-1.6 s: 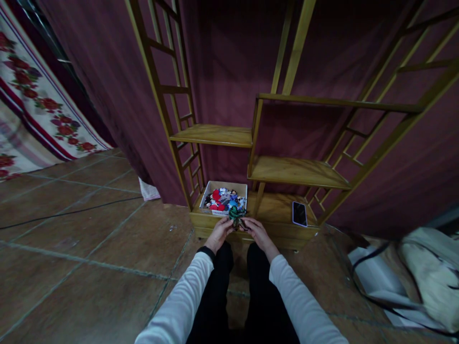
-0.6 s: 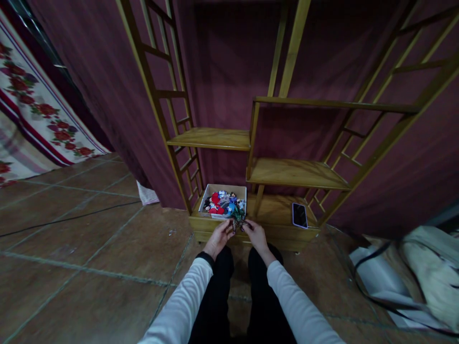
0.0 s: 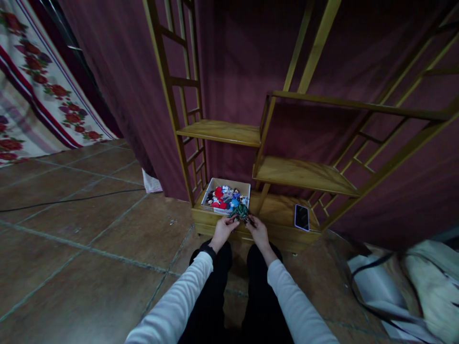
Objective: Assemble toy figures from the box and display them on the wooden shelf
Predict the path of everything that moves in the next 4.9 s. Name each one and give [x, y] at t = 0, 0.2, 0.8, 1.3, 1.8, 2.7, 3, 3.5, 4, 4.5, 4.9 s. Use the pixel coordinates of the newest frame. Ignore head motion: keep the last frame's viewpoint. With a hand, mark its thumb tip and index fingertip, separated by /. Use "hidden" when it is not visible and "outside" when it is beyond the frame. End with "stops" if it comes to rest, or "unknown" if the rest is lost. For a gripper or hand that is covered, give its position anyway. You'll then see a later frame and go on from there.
green toy figure: [242, 213] [243, 211] [248, 212] [251, 216] [252, 219] [249, 215] [247, 214] [242, 211] stops

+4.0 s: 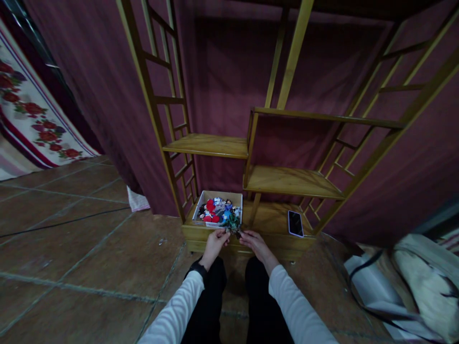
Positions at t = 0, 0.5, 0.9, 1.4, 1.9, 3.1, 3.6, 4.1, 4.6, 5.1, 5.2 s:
green toy figure: [233, 224] [233, 224] [235, 224] [236, 224] [236, 224] [235, 222] [235, 224] [239, 227] [243, 230] [245, 234] [246, 234]
left hand: [231, 234]/[229, 234] [231, 234]/[227, 234] [233, 236]/[229, 232] [235, 237]/[228, 238] [234, 237]/[227, 236] [232, 236]/[228, 233] [235, 238]/[227, 237] [236, 241]/[233, 236] [236, 243]/[235, 237] [232, 244]/[236, 238] [232, 244]/[236, 238]

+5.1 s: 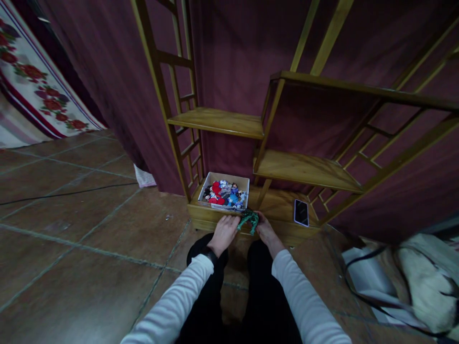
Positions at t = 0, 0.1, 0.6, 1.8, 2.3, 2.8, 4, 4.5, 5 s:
green toy figure: [251, 219] [252, 219] [250, 221] [247, 214] [243, 211] [241, 207] stops
left hand: [237, 228]/[241, 222] [237, 228]/[242, 222] [237, 226]/[243, 222] [239, 224]/[239, 218] [239, 220]/[235, 217] [237, 218]/[232, 218] [240, 220]/[232, 218] [238, 219]/[233, 216] [235, 217]/[232, 214]
right hand: [252, 222]/[254, 215] [252, 223]/[254, 215] [253, 224]/[254, 216] [253, 224]/[254, 215] [252, 223]/[252, 215] [252, 221]/[251, 214] [249, 220]/[248, 214] [248, 220]/[246, 214] [248, 220]/[245, 216]

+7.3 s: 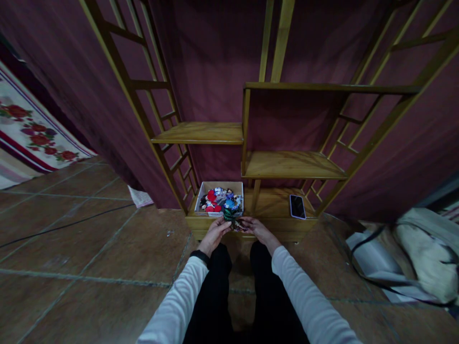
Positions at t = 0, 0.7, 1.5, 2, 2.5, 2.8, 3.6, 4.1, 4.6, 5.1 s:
green toy figure: [232, 218] [230, 217] [236, 221] [239, 221] [239, 225] [239, 225] [233, 216] [237, 214] stops
left hand: [231, 223]/[231, 218] [230, 222]/[226, 217] [228, 226]/[230, 220] [234, 229]/[236, 225] [237, 234]/[238, 232] [238, 236]/[241, 233] [237, 226]/[236, 225] [241, 227]/[237, 225] [232, 220]/[230, 217] [236, 224]/[233, 220]
right hand: [243, 223]/[239, 219] [245, 222]/[242, 219] [248, 219]/[248, 219] [249, 220]/[249, 218] [248, 221]/[247, 218] [247, 221]/[245, 218] [241, 224]/[239, 218] [242, 223]/[239, 218] [246, 219]/[242, 221] [244, 221]/[244, 218]

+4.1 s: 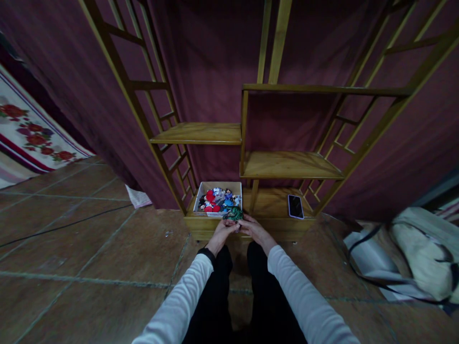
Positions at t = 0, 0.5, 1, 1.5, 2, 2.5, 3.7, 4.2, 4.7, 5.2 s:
green toy figure: [235, 214] [239, 211] [237, 213] [237, 213] [240, 215] [245, 217] [234, 216] stops
left hand: [239, 226]/[236, 225] [230, 220]/[228, 217] [235, 224]/[231, 220] [235, 226]/[231, 224] [237, 229]/[234, 229] [239, 232]/[237, 225] [232, 228]/[229, 224] [236, 231]/[231, 226] [233, 233]/[230, 229] [233, 235]/[229, 229]

